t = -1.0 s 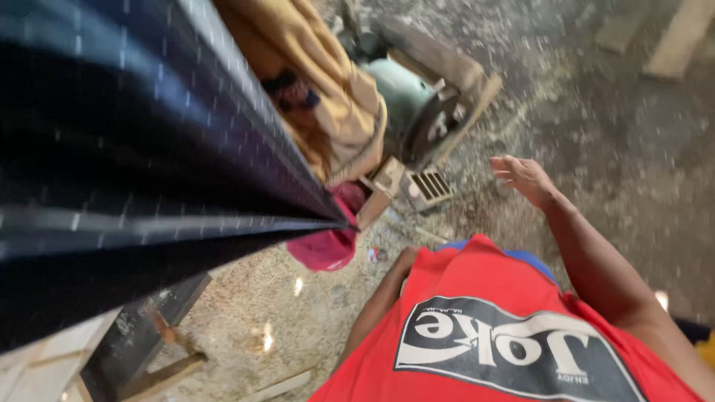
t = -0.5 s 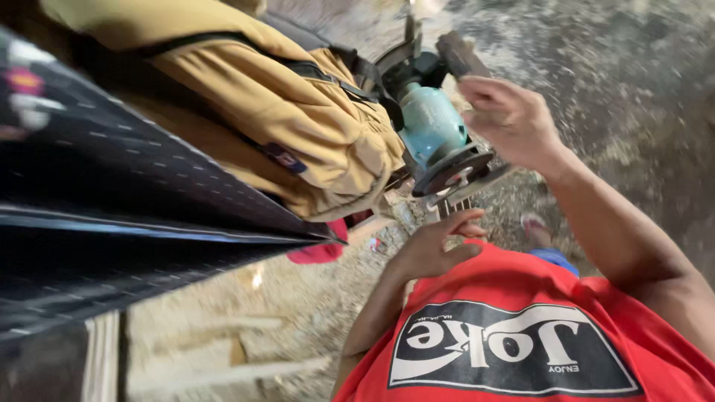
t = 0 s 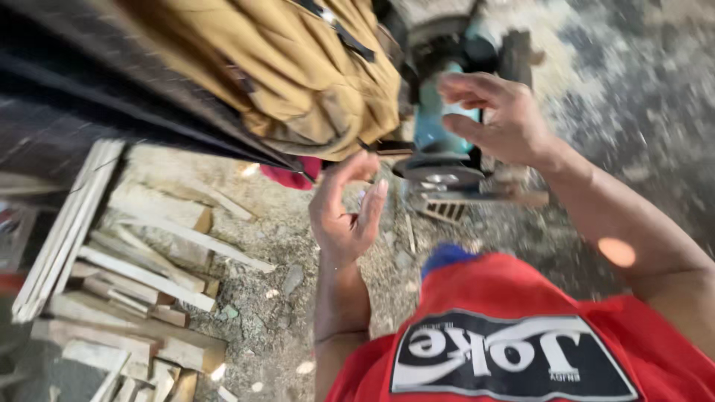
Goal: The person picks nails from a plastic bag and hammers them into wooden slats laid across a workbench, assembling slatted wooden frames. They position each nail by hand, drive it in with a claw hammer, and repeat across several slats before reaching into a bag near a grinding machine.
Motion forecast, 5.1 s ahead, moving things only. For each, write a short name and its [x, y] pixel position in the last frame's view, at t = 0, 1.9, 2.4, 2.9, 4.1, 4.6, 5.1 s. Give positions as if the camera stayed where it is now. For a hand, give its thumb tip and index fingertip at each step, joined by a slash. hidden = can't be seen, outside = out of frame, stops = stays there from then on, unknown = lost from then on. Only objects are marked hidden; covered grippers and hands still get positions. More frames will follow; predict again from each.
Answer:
tan backpack: [296, 67] [301, 57] [309, 42] [315, 31] [335, 49] [355, 42] [371, 38]
left hand: [381, 179]/[363, 151] outside [234, 122]/[210, 116] [309, 109]/[317, 77] [303, 127]/[304, 92] [326, 112]/[336, 85] [359, 121]/[354, 103]
right hand: [444, 118]/[442, 76] outside unknown

